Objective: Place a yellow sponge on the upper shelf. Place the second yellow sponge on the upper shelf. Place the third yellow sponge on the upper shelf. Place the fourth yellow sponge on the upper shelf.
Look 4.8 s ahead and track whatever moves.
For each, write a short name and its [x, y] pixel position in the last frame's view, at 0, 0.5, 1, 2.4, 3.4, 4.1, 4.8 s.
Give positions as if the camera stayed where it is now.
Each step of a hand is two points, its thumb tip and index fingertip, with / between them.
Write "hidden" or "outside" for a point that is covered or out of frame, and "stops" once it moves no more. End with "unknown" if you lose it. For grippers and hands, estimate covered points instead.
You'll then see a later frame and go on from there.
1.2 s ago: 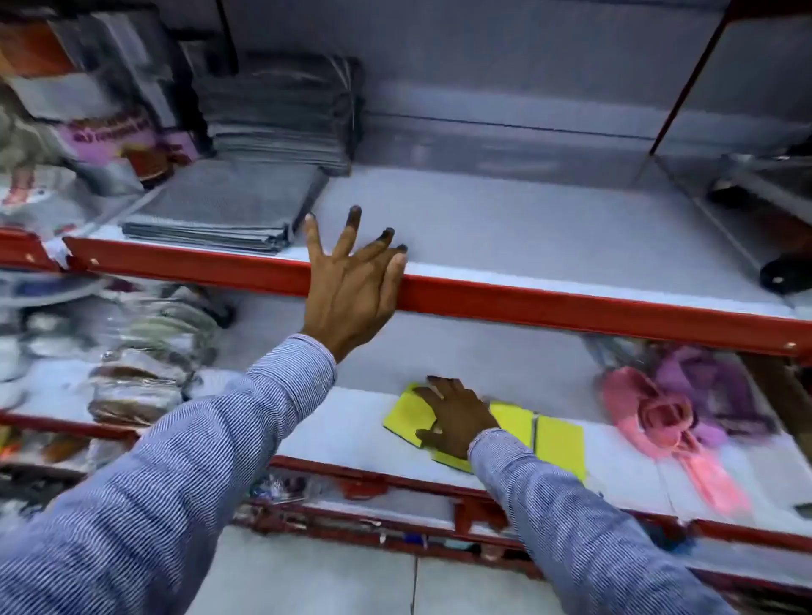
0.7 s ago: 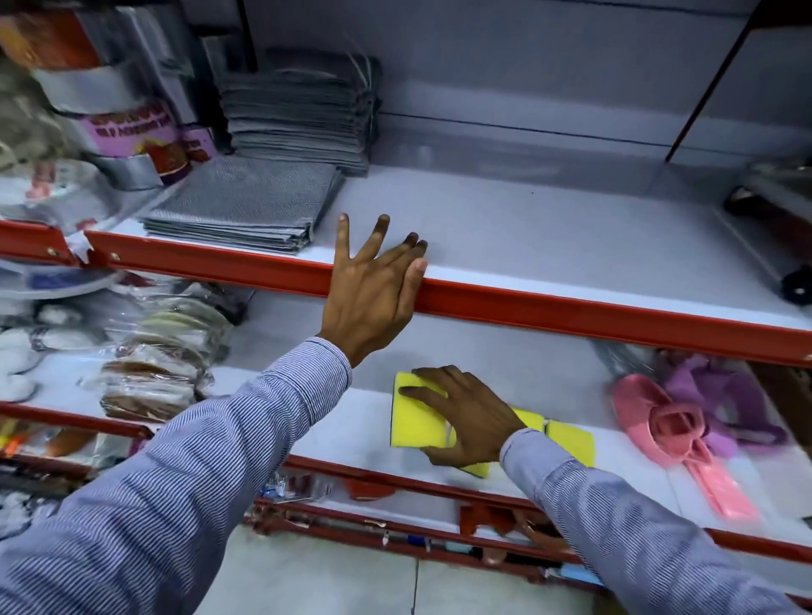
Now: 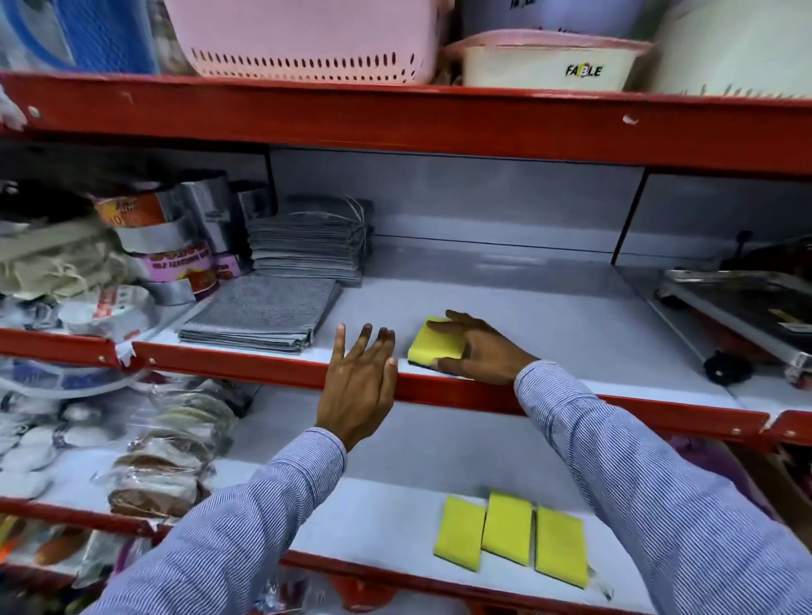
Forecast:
yellow sponge: [435, 344] [485, 349] stops
yellow sponge: [461, 531] [461, 531] [456, 522] [424, 348] stops
yellow sponge: [507, 526] [507, 526] [507, 526] [515, 524] [524, 352] [536, 354] [536, 354]
yellow sponge: [561, 545] [561, 545] [561, 545] [561, 545] [561, 545] [554, 544] [607, 344]
right hand: [434, 367]/[431, 322] [455, 526]/[438, 487] [470, 565]/[445, 501] [519, 553]/[508, 483] [525, 376]/[510, 334] [560, 586]/[542, 505] [594, 384]/[592, 304]

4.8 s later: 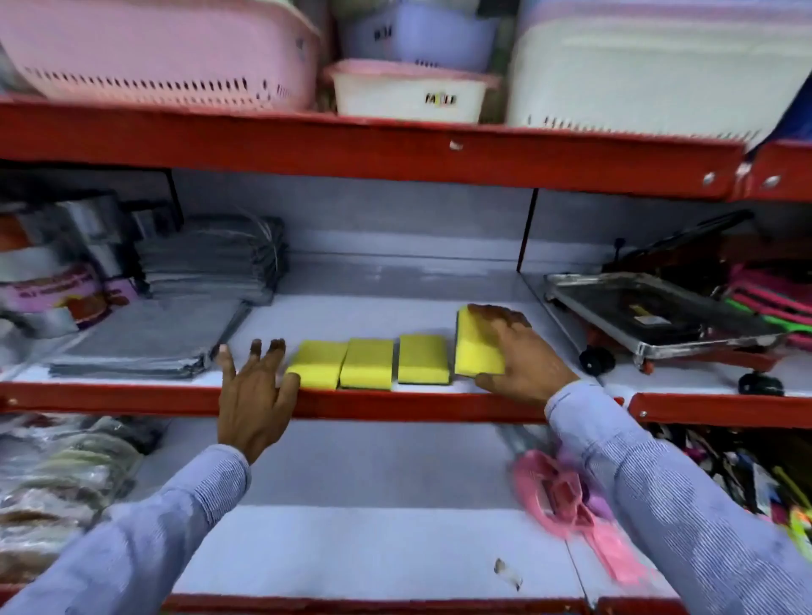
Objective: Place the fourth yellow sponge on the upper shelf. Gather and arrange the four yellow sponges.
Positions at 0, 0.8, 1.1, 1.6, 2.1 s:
yellow sponge: [317, 364] [317, 364] [317, 364] [313, 345] [309, 346]
yellow sponge: [478, 342] [475, 366] [475, 371] [465, 371] [454, 372]
left hand: [290, 375]/[282, 352] [416, 364]/[425, 347] [421, 372]/[428, 355] [375, 342]/[392, 323] [371, 368]/[385, 349]
right hand: [474, 380]/[473, 306] [481, 374]/[470, 354] [478, 379]/[467, 357] [462, 372]/[454, 348] [452, 379]/[446, 360]

